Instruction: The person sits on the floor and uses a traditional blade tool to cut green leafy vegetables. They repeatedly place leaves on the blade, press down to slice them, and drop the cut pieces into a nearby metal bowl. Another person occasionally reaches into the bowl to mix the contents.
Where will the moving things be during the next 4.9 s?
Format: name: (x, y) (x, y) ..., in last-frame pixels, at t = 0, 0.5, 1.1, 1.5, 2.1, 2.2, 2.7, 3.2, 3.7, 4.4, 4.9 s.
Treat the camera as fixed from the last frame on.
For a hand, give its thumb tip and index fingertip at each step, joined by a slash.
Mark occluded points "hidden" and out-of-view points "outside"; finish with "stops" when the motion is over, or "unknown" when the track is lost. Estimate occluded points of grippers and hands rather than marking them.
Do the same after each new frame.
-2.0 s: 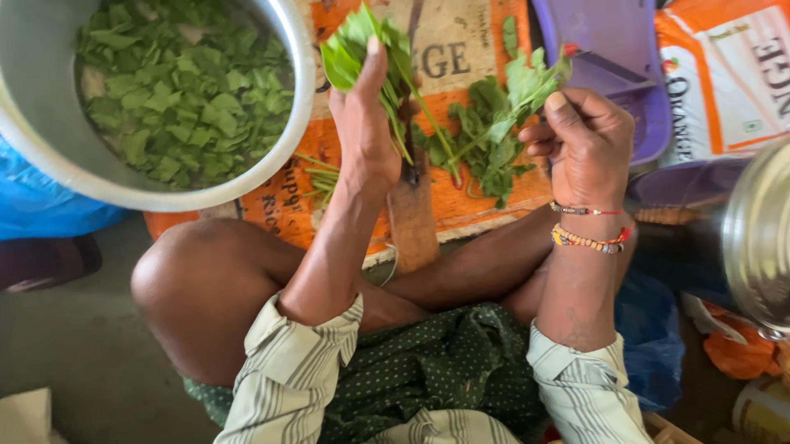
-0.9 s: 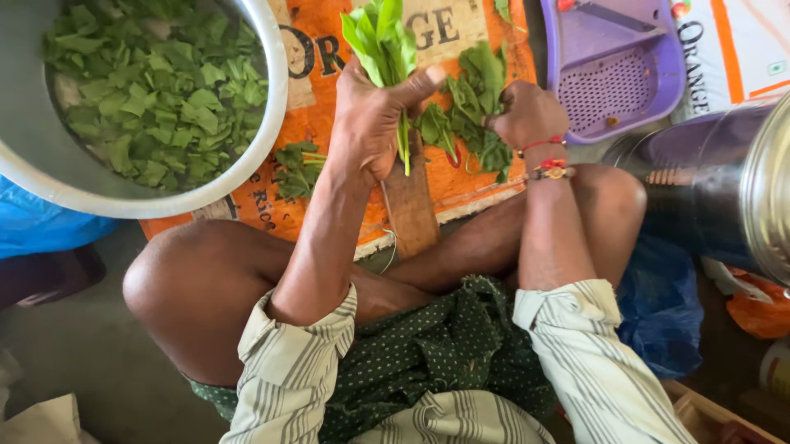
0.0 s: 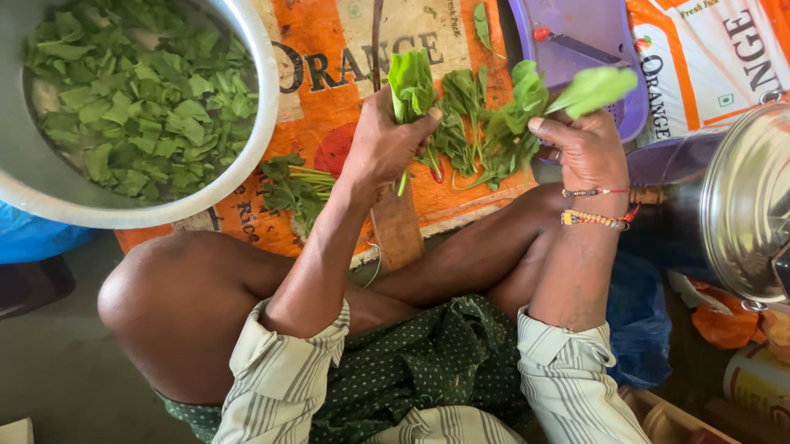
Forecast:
bunch of green spinach leaves: (411, 86) (422, 90) (414, 88) (394, 79) (422, 85) (405, 75) (379, 67) (376, 63) (427, 89) (431, 97) (371, 40)
left hand: (439, 113)/(429, 104) (448, 114)/(440, 104) (440, 109)/(443, 106) (427, 97)/(429, 99) (460, 112)/(451, 87) (434, 93)/(435, 82) (411, 76)/(410, 80) (407, 72)/(403, 80) (453, 112)/(440, 115) (464, 137)/(446, 113) (401, 62)/(397, 66)
right hand: (537, 126)/(545, 109) (524, 114)/(530, 108) (456, 146)/(465, 116) (480, 144)/(485, 137) (464, 126)/(462, 127) (489, 117)/(488, 110) (507, 152)/(508, 145) (522, 138)/(521, 137) (497, 148)/(502, 143) (502, 111)/(507, 110) (412, 205)/(397, 190)

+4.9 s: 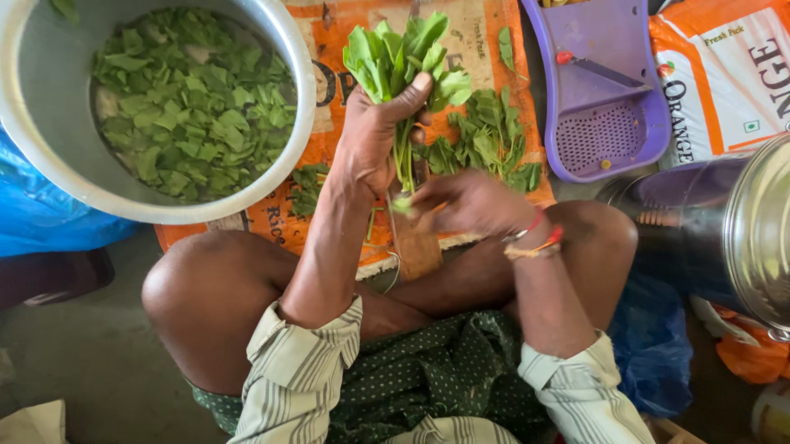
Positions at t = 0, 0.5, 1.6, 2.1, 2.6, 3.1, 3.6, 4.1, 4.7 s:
bunch of green spinach leaves: (397, 62) (404, 69) (419, 83) (438, 110) (449, 136) (439, 158) (439, 138) (426, 122) (411, 118)
left hand: (425, 81)/(421, 85) (438, 90)/(437, 91) (446, 99)/(439, 105) (475, 162)/(469, 133) (467, 187)/(456, 105) (441, 194)/(423, 93) (445, 142)/(445, 123) (435, 133)/(427, 108) (415, 115)/(406, 89)
right hand: (432, 215)/(418, 200) (447, 182)/(449, 181) (483, 149)/(494, 134) (453, 133)/(474, 115) (453, 196)/(420, 136) (458, 174)/(436, 122) (433, 161)/(450, 131) (434, 124)/(421, 114) (419, 119)/(409, 105)

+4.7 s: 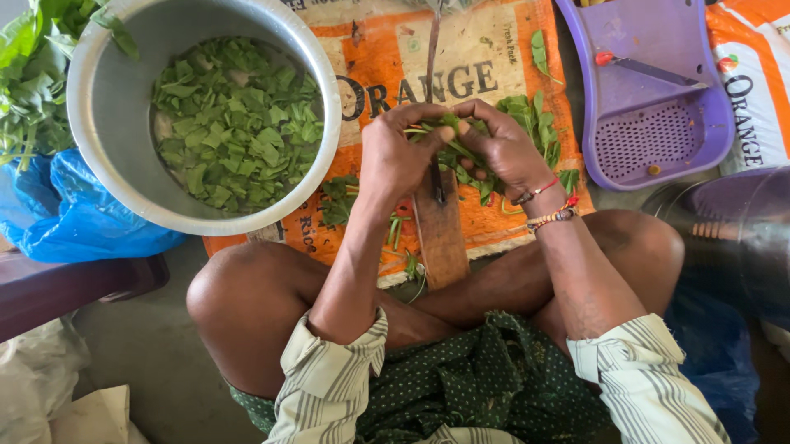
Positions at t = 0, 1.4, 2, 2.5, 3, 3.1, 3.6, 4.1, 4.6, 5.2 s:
bunch of green spinach leaves: (448, 133) (452, 100) (489, 126) (463, 109) (454, 94) (456, 95) (441, 97) (495, 82) (453, 115) (456, 96)
left hand: (450, 131)/(442, 107) (413, 114)/(418, 96) (424, 159)/(428, 138) (441, 124)/(436, 106) (417, 102)/(413, 99) (417, 106)/(413, 106) (407, 97)/(401, 99) (395, 178)/(392, 167) (431, 114)/(430, 96) (417, 104)/(424, 90)
right hand: (456, 133)/(447, 120) (441, 109)/(449, 98) (471, 136)/(477, 121) (452, 123)/(449, 103) (453, 99)/(456, 76) (451, 101)/(455, 78) (461, 109)/(450, 93) (481, 94)/(480, 85) (434, 133)/(439, 100) (442, 103)/(443, 84)

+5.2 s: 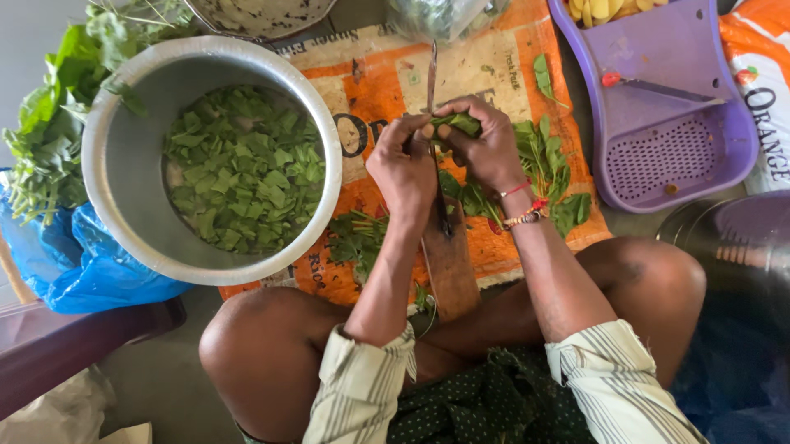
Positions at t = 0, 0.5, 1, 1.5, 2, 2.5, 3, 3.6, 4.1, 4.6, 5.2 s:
bunch of green spinach leaves: (457, 125) (472, 120) (464, 125) (461, 128) (457, 119) (451, 121) (453, 130) (451, 124) (436, 141) (445, 125) (442, 135)
left hand: (418, 134)/(424, 121) (411, 156)/(410, 140) (419, 161)/(405, 106) (438, 148)/(438, 124) (428, 132)/(428, 111) (415, 137)/(413, 122) (411, 149)/(391, 116) (435, 127)/(431, 110) (414, 137)/(413, 126) (442, 142)/(433, 119) (421, 145)/(422, 129)
right hand: (442, 133)/(442, 114) (453, 139)/(455, 123) (451, 131)/(444, 122) (450, 137)/(443, 120) (446, 127)/(440, 106) (448, 124)/(452, 112) (464, 134)/(454, 116) (446, 135)/(446, 114) (444, 132)/(446, 125) (448, 126)/(451, 121) (445, 133)/(453, 132)

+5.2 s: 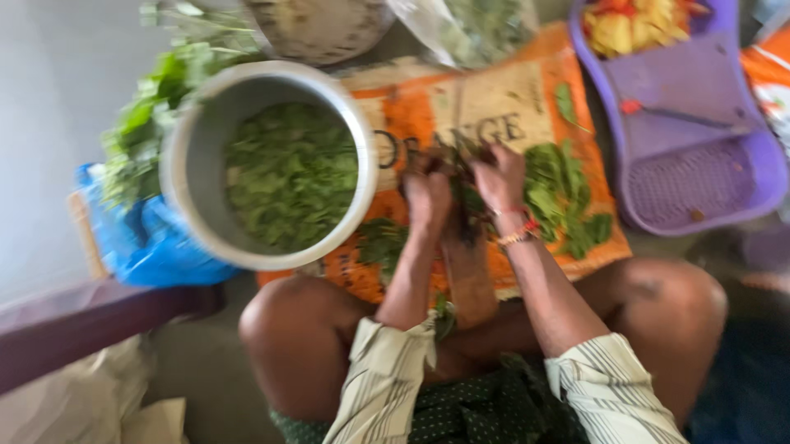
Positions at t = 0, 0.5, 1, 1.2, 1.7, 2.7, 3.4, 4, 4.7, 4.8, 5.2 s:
bunch of green spinach leaves: (460, 158) (343, 131) hidden hidden hidden hidden hidden hidden hidden hidden hidden
bunch of small green leaves with stems: (555, 191) (555, 191) (555, 191) (555, 191) (555, 191) (536, 190) (598, 178) (560, 188) (638, 174) (649, 172) (557, 193)
left hand: (440, 166)/(442, 152) (285, 162)/(261, 136) (378, 167)/(371, 158) (458, 191)/(451, 182) (490, 208)/(482, 198) (507, 235)/(495, 224) (500, 228)/(491, 221) (501, 232)/(492, 223) (500, 228)/(492, 226) (516, 235)/(511, 231) (573, 247)/(551, 221)
right hand: (464, 156)/(471, 156) (356, 142)/(356, 131) (572, 180)/(573, 169) (582, 199)/(595, 193) (583, 174)/(602, 159) (553, 208)/(561, 194) (599, 202)/(618, 182) (576, 219)/(604, 186) (643, 204)/(641, 184) (657, 205)/(652, 187) (562, 232)/(565, 190)

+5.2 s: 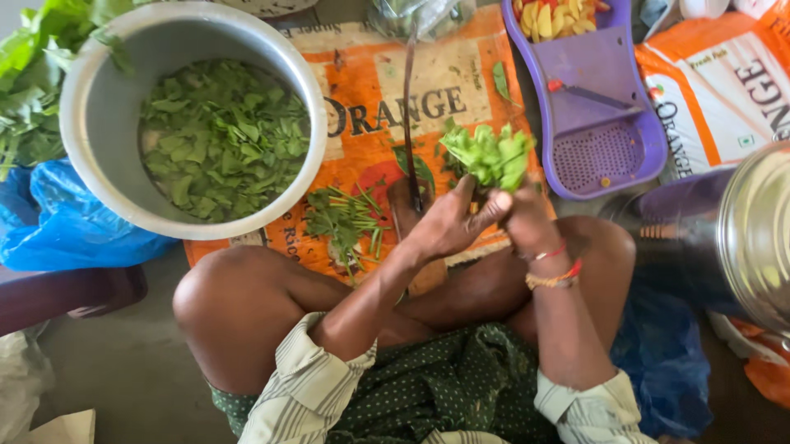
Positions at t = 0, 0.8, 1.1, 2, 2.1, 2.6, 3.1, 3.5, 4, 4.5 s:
bunch of small green leaves with stems: (489, 155) (508, 173) (532, 181) (484, 168) (474, 149) (440, 80) (434, 88) (468, 115) (455, 108) (450, 96)
left hand: (506, 202)/(483, 184) (462, 204)/(467, 193) (494, 214)/(481, 235) (460, 188)/(447, 188) (455, 175)/(442, 154) (407, 92)/(401, 78) (388, 103)/(382, 99) (379, 207)/(378, 189) (415, 127)/(419, 104) (412, 122)/(412, 108)
right hand: (493, 193)/(493, 155) (547, 208)/(559, 171) (533, 220)/(551, 165) (470, 186)/(458, 161) (464, 166)/(455, 144) (417, 100)/(413, 87) (407, 111)/(403, 102) (432, 112)/(426, 107) (422, 116)/(419, 117) (423, 114)/(422, 108)

